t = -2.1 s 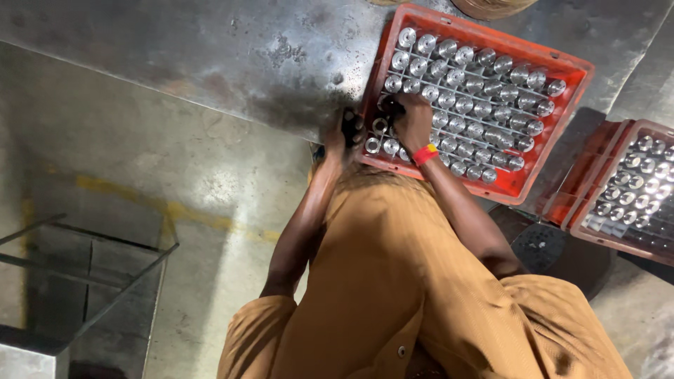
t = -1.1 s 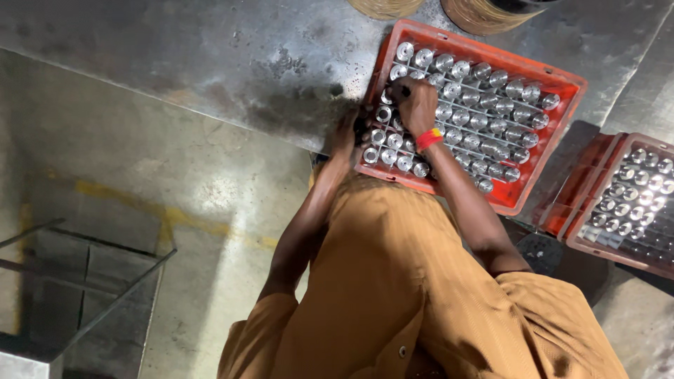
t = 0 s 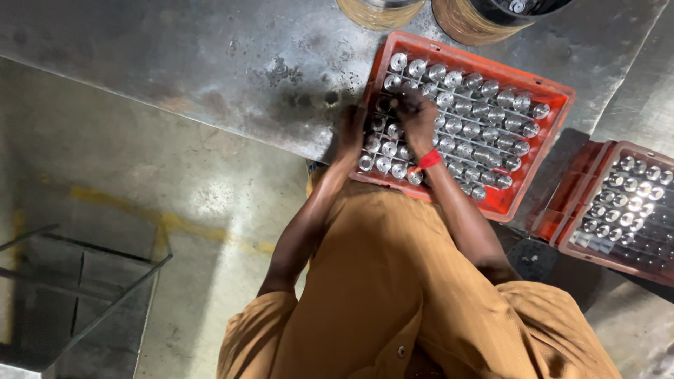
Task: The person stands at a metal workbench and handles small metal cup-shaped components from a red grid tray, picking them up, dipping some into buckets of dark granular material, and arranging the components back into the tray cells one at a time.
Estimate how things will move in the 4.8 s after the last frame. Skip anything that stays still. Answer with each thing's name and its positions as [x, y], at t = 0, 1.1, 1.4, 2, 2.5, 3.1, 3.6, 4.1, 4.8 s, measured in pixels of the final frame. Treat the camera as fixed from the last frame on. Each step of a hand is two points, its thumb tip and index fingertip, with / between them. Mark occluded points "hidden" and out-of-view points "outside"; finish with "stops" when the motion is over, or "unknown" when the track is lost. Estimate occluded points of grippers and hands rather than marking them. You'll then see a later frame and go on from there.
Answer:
handful of small dark metal inserts: [363, 126] [353, 128] [360, 118] [355, 150] [377, 161] [353, 149] [372, 141] [364, 145] [361, 133]
left hand: [364, 102]/[370, 113] [350, 105]/[355, 112] [365, 110]/[366, 109] [352, 128]/[356, 134] [382, 135]/[383, 141] [352, 126]/[357, 128] [377, 132]/[381, 127] [365, 118]/[371, 124] [360, 114]/[370, 113]
right hand: [392, 98]/[393, 90] [394, 52]/[400, 48] [393, 81]/[395, 75] [384, 164]/[388, 161] [383, 155]/[387, 144] [398, 148]/[402, 140] [389, 138]/[389, 126] [400, 128]/[401, 121] [402, 110]/[407, 100]

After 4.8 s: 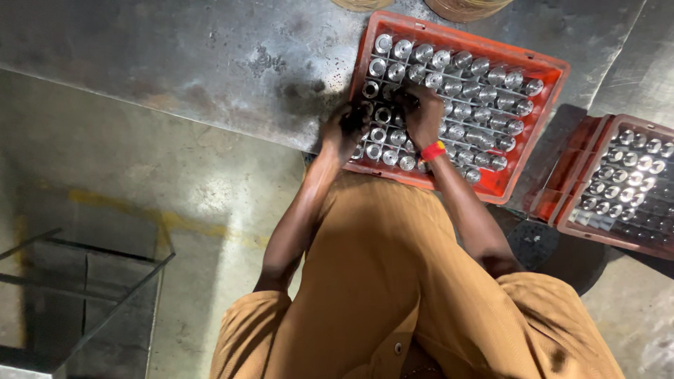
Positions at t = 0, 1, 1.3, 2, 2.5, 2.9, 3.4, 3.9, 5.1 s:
handful of small dark metal inserts: [353, 120] [356, 123] [361, 119] [354, 121] [350, 123] [354, 121] [361, 149] [370, 143] [366, 140]
left hand: [351, 101]/[361, 99] [349, 106]/[361, 107] [364, 100]/[370, 102] [349, 102]/[355, 103] [343, 102]/[353, 106] [367, 105]/[371, 111] [368, 127]/[371, 132] [383, 136]/[381, 134] [366, 120]/[367, 118]
right hand: [394, 94]/[398, 83] [398, 72]/[397, 67] [391, 70]/[395, 63] [401, 42]/[407, 39] [401, 55]/[403, 48] [394, 72]/[398, 71] [390, 158]/[394, 153] [389, 149]/[390, 138] [403, 119]/[406, 112]

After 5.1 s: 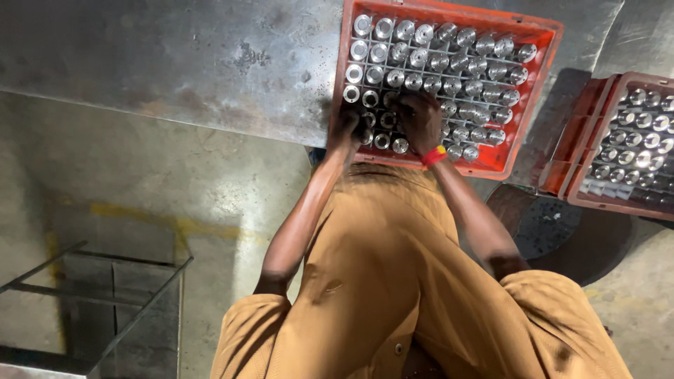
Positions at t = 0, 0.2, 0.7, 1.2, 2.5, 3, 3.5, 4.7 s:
handful of small dark metal inserts: [360, 126] [360, 127] [366, 123] [365, 111] hidden hidden hidden hidden
handful of small dark metal inserts: hidden hidden hidden hidden hidden hidden outside [358, 113]
left hand: [358, 106]/[359, 105] [360, 101]/[364, 109] [362, 96]/[361, 88] [369, 99]/[374, 90] [340, 83]/[311, 75] [334, 82]/[310, 79] [331, 78]/[310, 74] [354, 87]/[367, 84]
right hand: [396, 102]/[398, 94] [392, 88]/[394, 85] [393, 86]/[397, 82] [385, 83]/[384, 72] outside unknown

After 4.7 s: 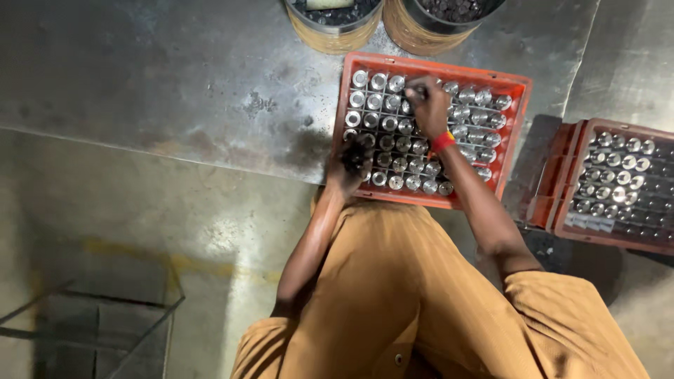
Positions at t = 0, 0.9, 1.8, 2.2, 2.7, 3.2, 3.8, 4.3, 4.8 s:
handful of small dark metal inserts: [355, 156] [361, 173] [370, 173] [371, 177] [371, 170] [380, 164] [378, 162] [375, 157] [380, 157]
left hand: [352, 133]/[363, 131] [355, 152]/[366, 147] [368, 152]/[378, 158] [367, 151]/[373, 160] [372, 147]/[382, 152] [389, 148]/[394, 147] [375, 135]/[385, 145] [367, 133]/[382, 139] [381, 132]/[387, 132]
right hand: [405, 84]/[409, 78] [397, 183]/[396, 176] [402, 162]/[406, 155] [390, 160]/[394, 154] [400, 147]/[403, 138] [395, 150]/[393, 137] [402, 114]/[405, 114] [414, 124]/[420, 119] [408, 109]/[411, 106]

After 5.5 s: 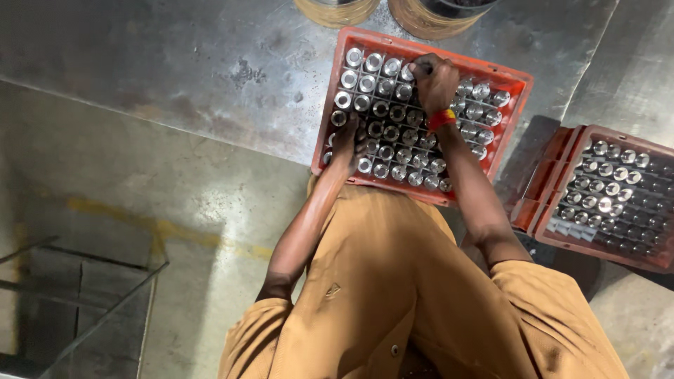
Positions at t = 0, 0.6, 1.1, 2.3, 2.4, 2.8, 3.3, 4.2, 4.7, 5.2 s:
handful of small dark metal inserts: [359, 140] [357, 148] [353, 156] [372, 146] [362, 148] [360, 146] [367, 140] [362, 146] [379, 136] [363, 145]
left hand: [357, 106]/[365, 120] [355, 124]/[364, 131] [353, 127]/[354, 144] [376, 128]/[384, 134] [365, 125]/[375, 128] [367, 123]/[370, 126] [366, 118]/[375, 119] [361, 120]/[370, 121] [384, 125]/[391, 120] [364, 116]/[372, 120]
right hand: [407, 58]/[413, 56] [393, 158]/[396, 151] [379, 161]/[387, 152] [390, 140]/[390, 129] [394, 132]/[398, 125] [389, 126]/[394, 121] [405, 117]/[409, 113] [406, 88]/[409, 85] [383, 126]/[379, 117] [413, 55]/[421, 56]

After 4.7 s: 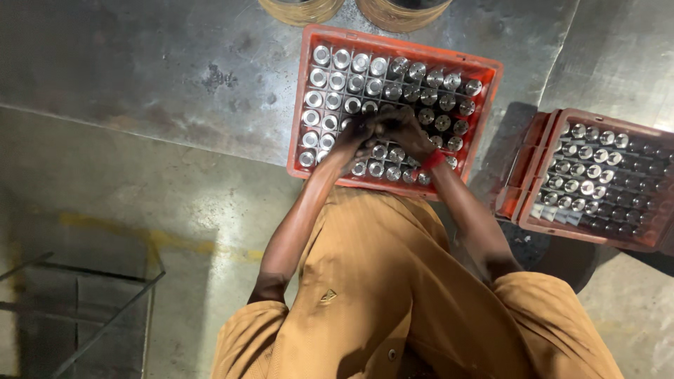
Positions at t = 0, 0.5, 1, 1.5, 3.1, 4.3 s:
handful of small dark metal inserts: [370, 133] [354, 143] [372, 147] [348, 151] hidden hidden
handful of small dark metal inserts: hidden hidden hidden hidden [406, 54] [348, 159]
left hand: [374, 121]/[380, 115] [353, 114]/[361, 117] [383, 145]/[383, 142] [352, 137]/[356, 136] [331, 125]/[343, 121] [352, 138]/[357, 134]
right hand: [372, 122]/[368, 114] [397, 50]/[406, 50] [386, 149]/[386, 137] [381, 172]/[384, 169] [417, 27]/[412, 43] [377, 150]/[379, 149]

